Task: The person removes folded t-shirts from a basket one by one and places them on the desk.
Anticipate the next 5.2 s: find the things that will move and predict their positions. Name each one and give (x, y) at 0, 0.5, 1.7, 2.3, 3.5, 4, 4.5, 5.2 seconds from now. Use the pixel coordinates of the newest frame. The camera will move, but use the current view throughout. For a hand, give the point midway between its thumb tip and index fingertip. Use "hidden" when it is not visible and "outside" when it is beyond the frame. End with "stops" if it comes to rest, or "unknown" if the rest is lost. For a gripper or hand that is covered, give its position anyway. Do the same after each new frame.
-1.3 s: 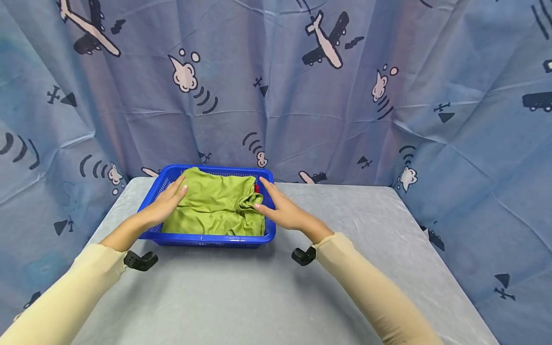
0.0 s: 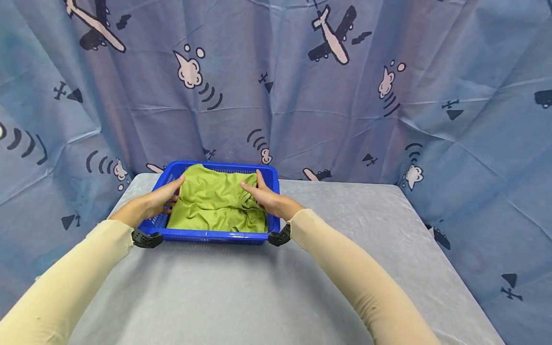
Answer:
folded green t-shirt: (217, 200) (217, 200) (217, 200) (215, 196) (257, 169) (285, 169) (304, 170) (327, 178)
left hand: (193, 180) (204, 183) (201, 188) (198, 178) (232, 151) (261, 153) (280, 156) (308, 164)
right hand: (259, 175) (247, 184) (250, 187) (251, 175) (299, 147) (322, 148) (339, 152) (358, 159)

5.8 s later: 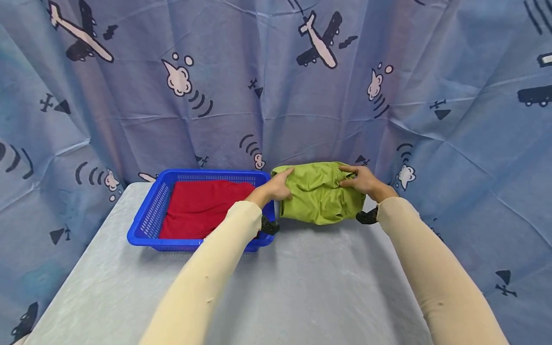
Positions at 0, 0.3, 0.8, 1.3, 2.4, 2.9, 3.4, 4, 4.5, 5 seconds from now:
folded green t-shirt: (319, 193) (316, 199) (315, 203) (316, 206) (304, 209) stops
left hand: (301, 182) (301, 187) (301, 189) (299, 184) (281, 182) (261, 188) (227, 195) (200, 196) (189, 202) (190, 201)
right hand: (348, 175) (344, 181) (341, 186) (346, 191) (329, 184) (309, 186) (287, 187) (257, 191) (249, 195) (252, 192)

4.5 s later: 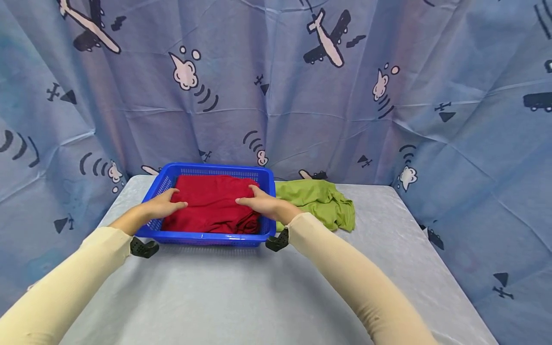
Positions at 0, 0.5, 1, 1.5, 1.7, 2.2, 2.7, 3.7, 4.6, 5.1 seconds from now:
folded red t-shirt: (213, 204) (213, 204) (212, 205) (212, 205) (212, 205) (210, 205) (209, 196) (228, 175) (281, 182) (309, 186)
left hand: (193, 196) (193, 196) (201, 194) (206, 197) (208, 201) (203, 198) (201, 182) (213, 158) (255, 168) (284, 172)
right hand: (253, 192) (255, 188) (253, 186) (243, 192) (238, 200) (242, 196) (245, 181) (270, 155) (318, 165) (347, 168)

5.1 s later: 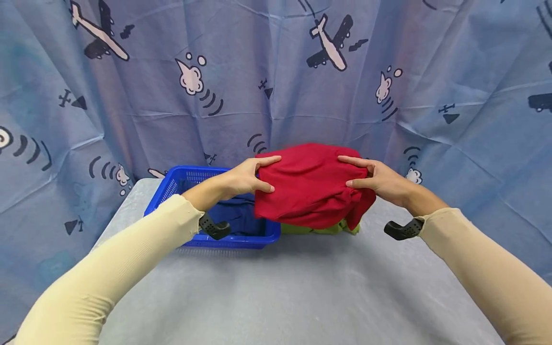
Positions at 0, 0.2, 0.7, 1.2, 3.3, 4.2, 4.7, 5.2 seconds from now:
folded red t-shirt: (312, 186) (326, 191) (357, 207) (378, 216) (402, 248) stops
left hand: (288, 174) (300, 179) (330, 196) (349, 205) (369, 249) (369, 252) (362, 239) (350, 242)
right hand: (351, 170) (362, 176) (390, 193) (407, 202) unknown

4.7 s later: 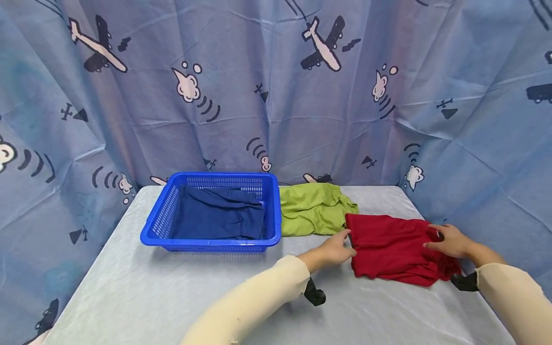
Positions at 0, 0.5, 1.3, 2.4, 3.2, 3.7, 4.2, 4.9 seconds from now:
left hand: (362, 239) (350, 242) (315, 225) (231, 206) (209, 201) (206, 207) (203, 208) (206, 213)
right hand: (435, 234) (403, 224) (362, 223) (307, 210) (269, 207) (256, 197) (255, 203) (243, 214)

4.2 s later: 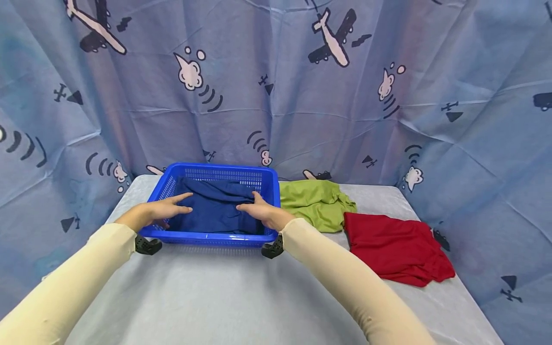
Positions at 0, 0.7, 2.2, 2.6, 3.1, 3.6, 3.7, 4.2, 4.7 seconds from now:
folded navy blue t-shirt: (217, 206) (213, 208) (214, 208) (213, 207) (215, 206) (223, 203) (227, 203) (248, 203) (267, 204)
left hand: (202, 201) (204, 207) (201, 199) (194, 196) (192, 196) (199, 192) (203, 192) (221, 191) (239, 193)
right hand: (255, 199) (243, 209) (250, 195) (254, 193) (257, 192) (267, 189) (271, 189) (291, 188) (310, 191)

